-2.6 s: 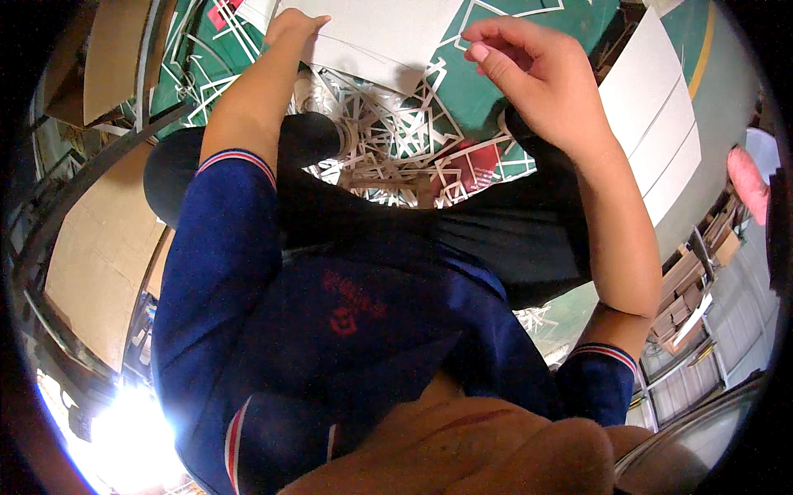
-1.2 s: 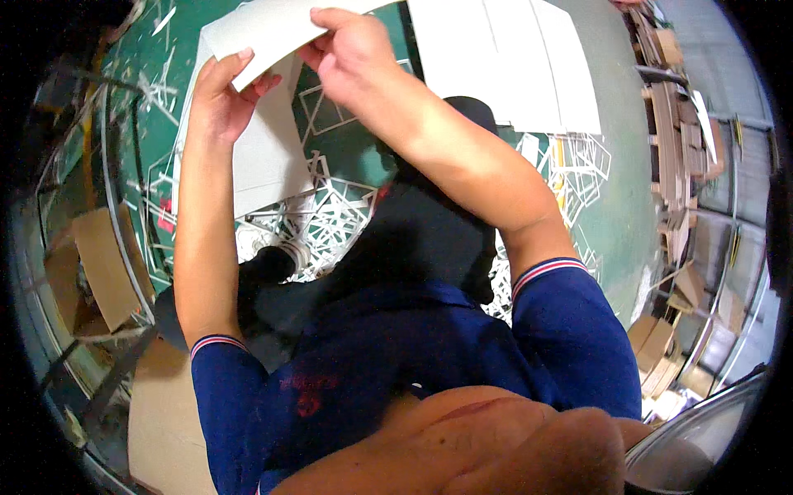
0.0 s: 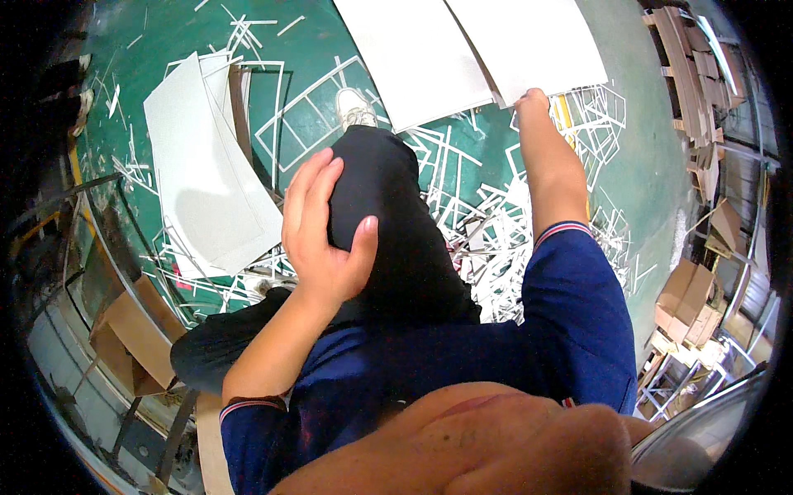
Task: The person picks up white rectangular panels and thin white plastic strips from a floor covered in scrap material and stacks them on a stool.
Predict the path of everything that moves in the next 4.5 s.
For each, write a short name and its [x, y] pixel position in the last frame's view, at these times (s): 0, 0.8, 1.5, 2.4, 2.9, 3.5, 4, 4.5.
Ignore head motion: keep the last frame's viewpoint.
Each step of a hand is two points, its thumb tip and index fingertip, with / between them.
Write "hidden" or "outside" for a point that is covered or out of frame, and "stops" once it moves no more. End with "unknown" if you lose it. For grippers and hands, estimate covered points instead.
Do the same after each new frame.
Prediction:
white rectangular panel: [523, 40] [525, 52] [537, 81] [519, 86] [515, 87] [525, 81] stops
left hand: [371, 212]/[339, 161] [363, 204]/[330, 159] [382, 222]/[344, 160] [441, 235]/[417, 164] [458, 237]/[433, 168] [430, 234]/[412, 164] [423, 234]/[401, 164] [417, 240]/[396, 168]
right hand: [531, 91]/[528, 90] [489, 51]/[498, 54] [508, 82]/[519, 88] [527, 67]/[562, 65] [527, 71]/[559, 66] [471, 94]/[498, 73] [486, 70]/[510, 57] [548, 120]/[545, 132]

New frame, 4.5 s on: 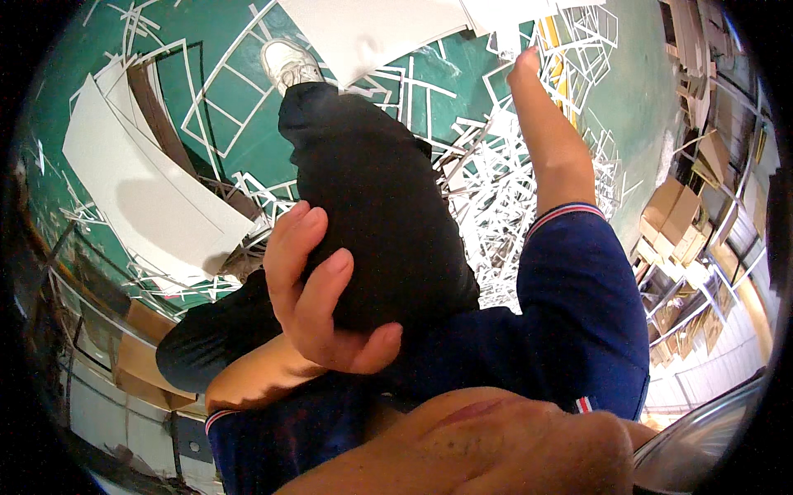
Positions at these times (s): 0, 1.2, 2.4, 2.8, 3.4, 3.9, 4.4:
white rectangular panel: [143, 192] [143, 192] [199, 205] [200, 204] [192, 220] [114, 272] [132, 287]
left hand: [393, 320]/[343, 255] [386, 285]/[324, 217] [187, 245]/[182, 253] [182, 243]/[182, 256] [183, 240]/[190, 246] [110, 299]/[110, 283] [98, 242]/[98, 167]
right hand: [530, 38]/[525, 49] outside [134, 309]/[123, 284] [139, 303]/[130, 279] [125, 315]/[121, 284] [121, 299]/[128, 273] [154, 56]/[144, 65]

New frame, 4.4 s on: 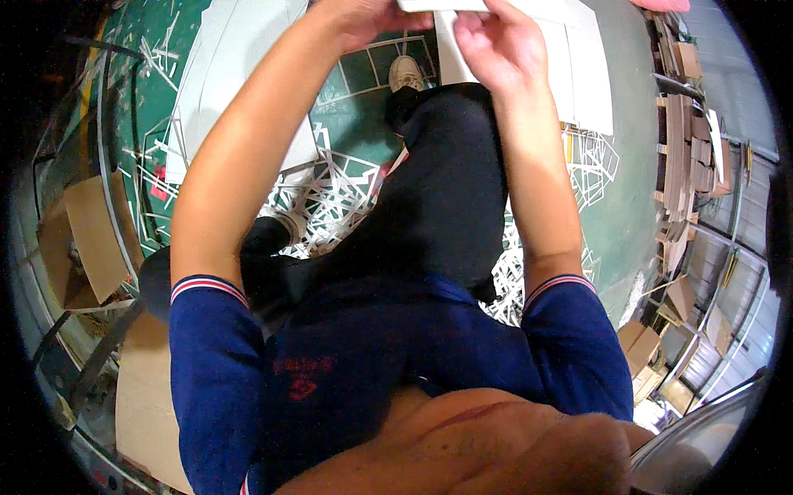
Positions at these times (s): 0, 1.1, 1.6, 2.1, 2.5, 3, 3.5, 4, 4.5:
white rectangular panel: [444, 4] [480, 50] [467, 29] stops
white rectangular panel: [242, 68] [242, 68] [242, 68] [242, 68] [224, 127] [243, 143] [235, 120] [319, 23] [565, 71]
left hand: outside [315, 139]/[319, 144] [317, 141]/[320, 145] [252, 142]/[245, 149] [246, 157]/[224, 174] [266, 175]/[261, 190] [225, 114]/[226, 138] [325, 56]/[349, 112] [505, 182]/[515, 166]
right hand: outside [478, 104]/[477, 105] [478, 114]/[476, 114] [531, 38]/[522, 34] [314, 20]/[301, 28] [246, 88]/[251, 95] [266, 138]/[286, 144] [400, 2]/outside [584, 99]/[576, 89]

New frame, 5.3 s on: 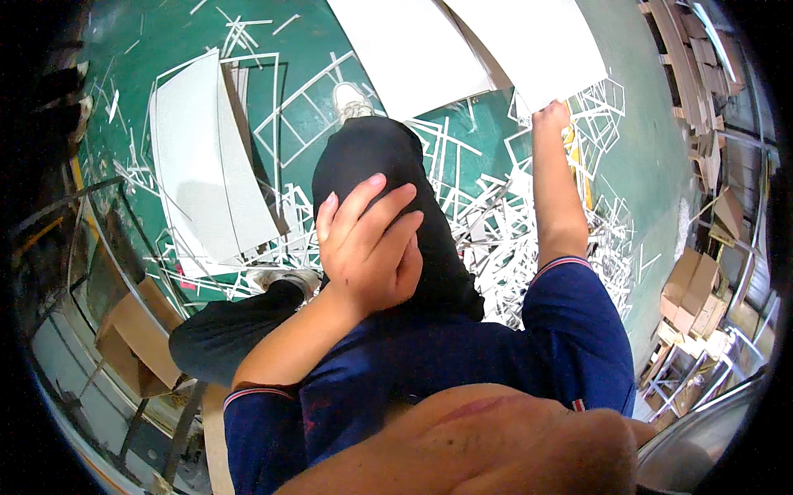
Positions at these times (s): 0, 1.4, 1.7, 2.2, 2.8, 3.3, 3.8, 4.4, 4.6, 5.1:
white rectangular panel: [533, 43] [498, 25] [570, 25] [560, 22] [565, 21] outside stops
white rectangular panel: [195, 163] [195, 163] [195, 163] [195, 163] [195, 163] [195, 163] [195, 163] [195, 163] [195, 163] [182, 257]
left hand: [403, 235]/[414, 220] [427, 246]/[432, 229] [444, 249]/[451, 236] [458, 253]/[461, 238] [460, 254]/[463, 240] [454, 239]/[460, 228] [405, 234]/[401, 216] [231, 232]/[223, 243] [225, 234]/[213, 247] [225, 241]/[217, 251]
right hand: [545, 99]/[548, 98] [500, 77]/[504, 77] [570, 78]/[573, 76] [556, 66]/[566, 71] [563, 64]/[571, 71] [503, 52]/[517, 47] [204, 56]/[199, 54] [184, 253]/[186, 241] [169, 260]/[172, 245] [151, 218]/[159, 213]

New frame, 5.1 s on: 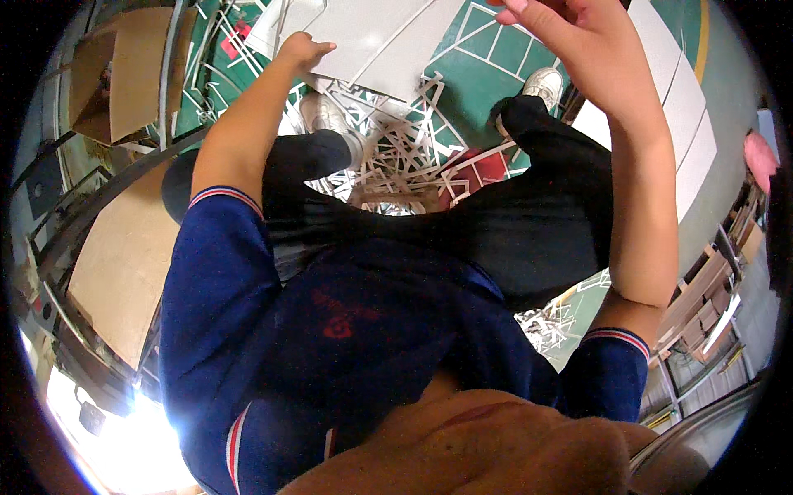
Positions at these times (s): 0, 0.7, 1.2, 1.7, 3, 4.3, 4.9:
white rectangular panel: [359, 27] outside [313, 19] [341, 68] [407, 48] [639, 162] [639, 86]
left hand: [329, 48]/[305, 46] [270, 47]/[262, 45] [256, 60]/[246, 69] [298, 97]/[285, 95] [289, 78]/[298, 98] [362, 99]/[353, 106] [361, 104]/[341, 105]
right hand: outside [491, 27]/[488, 14] [463, 58]/[469, 46] [435, 55]/[436, 22] [441, 81]/[437, 69] [584, 170]/[584, 163] [587, 153]/[582, 158]

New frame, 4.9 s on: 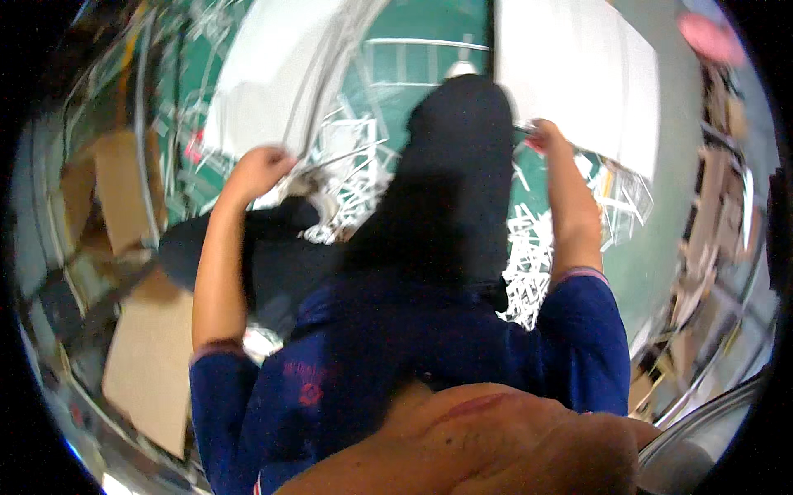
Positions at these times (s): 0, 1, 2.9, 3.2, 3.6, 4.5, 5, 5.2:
thin white scrap frame: hidden [242, 136] [189, 341] [198, 377] [198, 377] hidden hidden hidden
white rectangular panel: [266, 68] [266, 68] [266, 68] [266, 68] [266, 68] [269, 133] stops
left hand: [294, 161]/[281, 169] [244, 119]/[223, 131] [276, 367]/[276, 369] [324, 420]/[323, 424] [175, 280]/[175, 280] [270, 152]/[274, 160] [264, 144]/[266, 154] [268, 140]/[269, 147]
right hand: [532, 122]/[530, 129] [306, 123]/[309, 111] [346, 113]/[342, 95] [335, 132]/[332, 112] [317, 146]/[313, 128] [325, 113]/[328, 98] [316, 131]/[315, 112] [317, 145]/[316, 126]

